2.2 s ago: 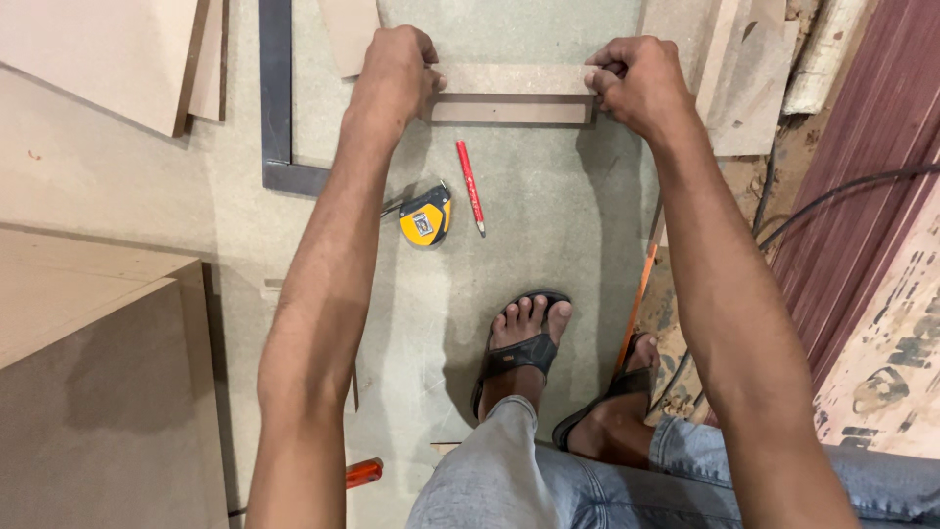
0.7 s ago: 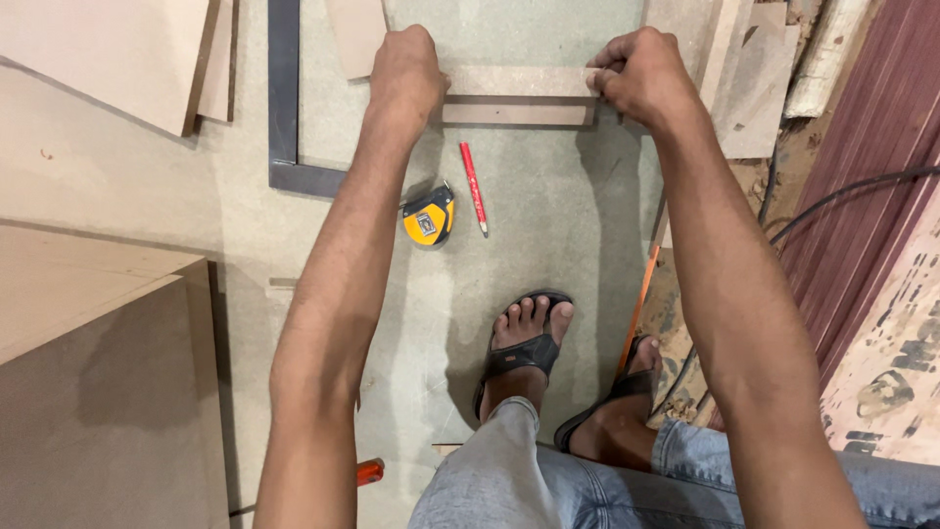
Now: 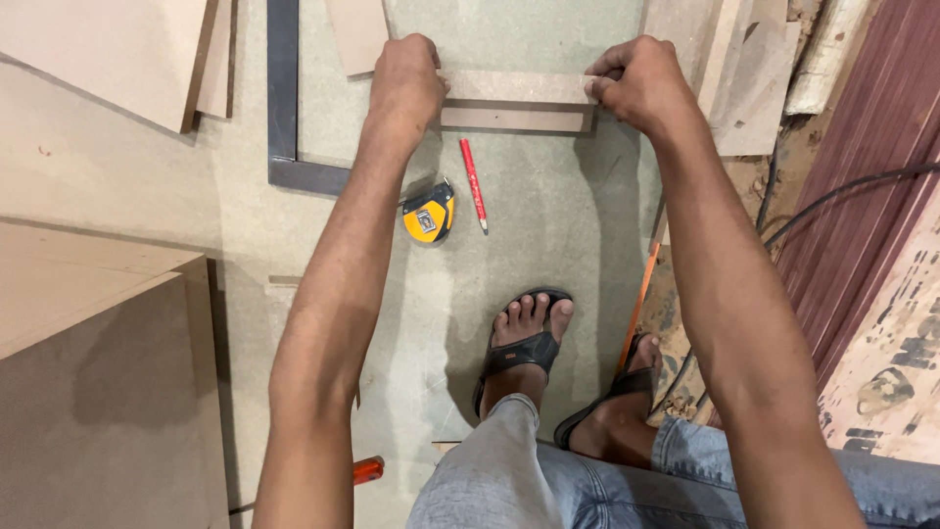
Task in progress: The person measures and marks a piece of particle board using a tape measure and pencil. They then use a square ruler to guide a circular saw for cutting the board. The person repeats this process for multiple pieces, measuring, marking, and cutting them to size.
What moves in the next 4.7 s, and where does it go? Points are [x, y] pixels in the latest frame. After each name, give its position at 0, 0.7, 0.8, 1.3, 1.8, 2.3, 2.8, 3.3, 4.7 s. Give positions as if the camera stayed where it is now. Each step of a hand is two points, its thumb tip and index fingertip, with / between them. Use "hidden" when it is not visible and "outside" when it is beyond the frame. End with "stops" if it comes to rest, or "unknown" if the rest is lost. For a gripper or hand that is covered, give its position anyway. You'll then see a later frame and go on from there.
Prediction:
short narrow particle board strip: [517, 87] [514, 108] [514, 108] [511, 117] [516, 126] [517, 124] [515, 129] [525, 122] [521, 116]
small rectangular particle board piece: [517, 116] [512, 136] [511, 138] [509, 140] [513, 147] [514, 147] [513, 151] [520, 144] [517, 139]
left hand: [444, 81]/[433, 65] [443, 100]/[433, 79] [444, 100]/[428, 79] [441, 109]/[426, 104] [446, 117]/[431, 100] [442, 114]/[428, 103] [442, 117]/[431, 112] [440, 106]/[435, 111] [438, 98]/[432, 99]
right hand: [593, 83]/[595, 71] [588, 112]/[594, 99] [591, 115]/[601, 107] [588, 129]/[595, 134] [595, 143]/[602, 149] [593, 142]/[602, 148] [594, 145]/[602, 151] [608, 135]/[610, 142] [604, 135]/[607, 131]

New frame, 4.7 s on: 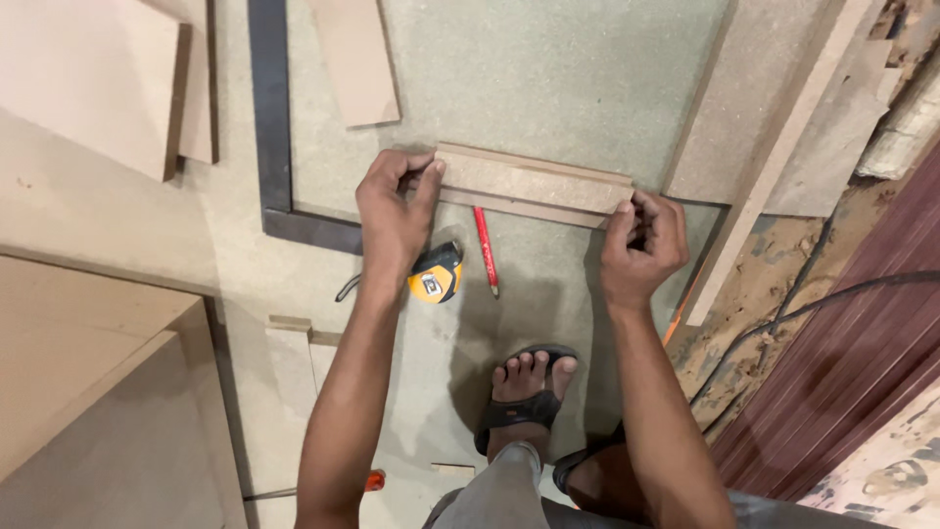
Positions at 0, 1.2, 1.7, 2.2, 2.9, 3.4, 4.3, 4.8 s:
yellow tape measure: [435, 276] [435, 276] [435, 276] [435, 276] [435, 276] [435, 276] [435, 276] [455, 282]
left hand: [438, 165]/[431, 162] [439, 164]/[434, 162] [442, 178]/[439, 170] [439, 177]/[436, 172] [440, 173]/[433, 171] [439, 158]/[430, 158] [430, 171]/[419, 163] [468, 297]/[438, 261]
right hand: [629, 203]/[633, 196] [633, 198]/[635, 194] [630, 211]/[637, 207] [628, 205]/[634, 203] [629, 203]/[632, 204] [630, 196]/[635, 198] [636, 198]/[638, 193] [472, 287]/[459, 268]

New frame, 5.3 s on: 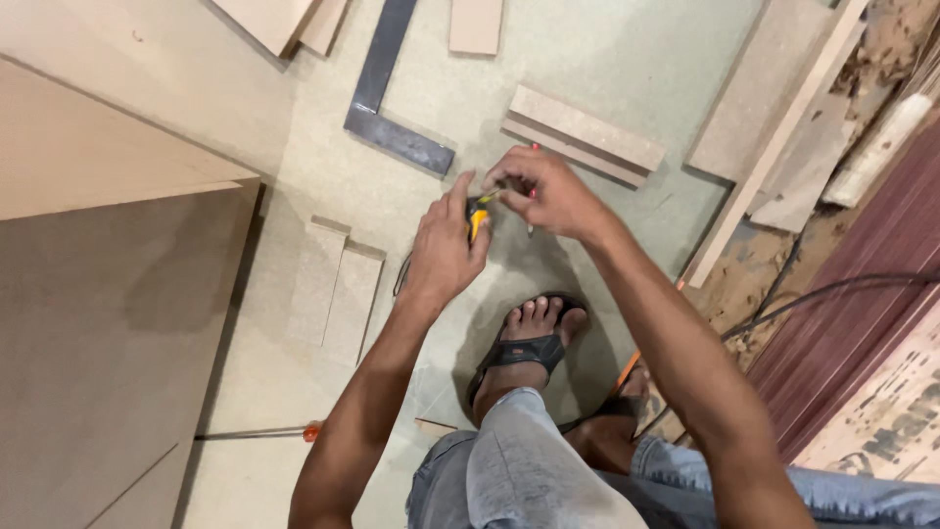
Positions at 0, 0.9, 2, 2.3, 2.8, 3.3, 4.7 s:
yellow tape measure: [473, 220] [478, 260] [482, 253] [482, 253] [483, 253] [484, 243] [473, 210]
left hand: [484, 223]/[468, 182] [485, 212]/[479, 221] [483, 212]/[476, 220] [484, 212]/[476, 221] [482, 214]/[476, 224] [480, 214]/[474, 224] [489, 228]/[471, 193]
right hand: [504, 194]/[489, 181] [574, 144]/[563, 114] [577, 148]/[567, 113] [578, 142]/[568, 112] [578, 138]/[568, 111] [579, 136]/[570, 109] [649, 164]/[654, 142]

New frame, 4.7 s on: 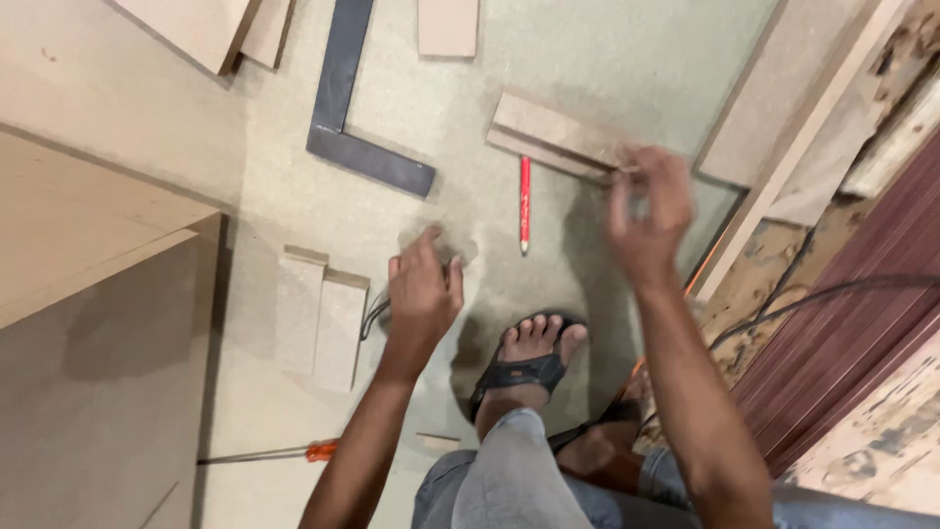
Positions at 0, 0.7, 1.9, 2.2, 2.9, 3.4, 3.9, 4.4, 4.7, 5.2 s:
yellow tape measure: [433, 272] [426, 314] [426, 314] [426, 314] [426, 314] [426, 314] [426, 314] [426, 314] [447, 311] [723, 268]
red pencil: [524, 204] [524, 204] [524, 204] [524, 204] [524, 204] [524, 204] [524, 204] [524, 204] [509, 201] [725, 216]
short narrow particle board strip: [573, 134] [575, 127] [541, 93] [555, 72] [479, 49] [462, 31] outside [554, 18] stops
small rectangular particle board piece: [561, 156] [568, 156] [572, 102] [602, 77] [574, 57] outside stops
long thin wooden strip: [822, 103] [822, 103] [822, 103] [822, 103] [822, 103] [822, 103] [822, 103] [643, 64] [657, 37] [657, 37]
left hand: [460, 257]/[435, 224] [495, 128]/[487, 105] [534, 116]/[524, 50] [593, 148]/[573, 81] [504, 129]/[494, 56] [484, 114]/[485, 37] [559, 85]/[592, 23] [441, 160]/[440, 126] [447, 291]/[415, 240] [643, 229]/[668, 167]
right hand: [627, 173]/[630, 150] [635, 164]/[658, 140] [582, 171]/[620, 138] [607, 144]/[638, 114] [560, 128]/[594, 108] [532, 82]/[556, 56] [718, 217]/[762, 205] [578, 188]/[614, 168] [496, 217]/[515, 174] [655, 204]/[657, 179]

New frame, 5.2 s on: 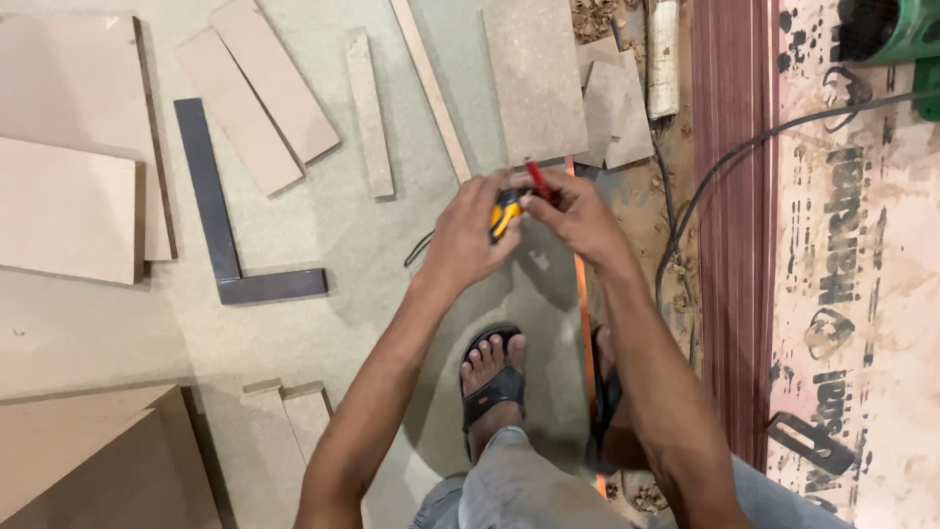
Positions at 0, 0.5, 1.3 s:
yellow tape measure: [504, 216] [499, 155] [493, 148]
red pencil: [542, 184] [621, 126] [609, 117]
left hand: [515, 225]/[502, 172] [507, 168]/[509, 143] [502, 168]/[503, 147]
right hand: [524, 204]/[514, 185] [602, 147]/[600, 139] [589, 148]/[592, 139]

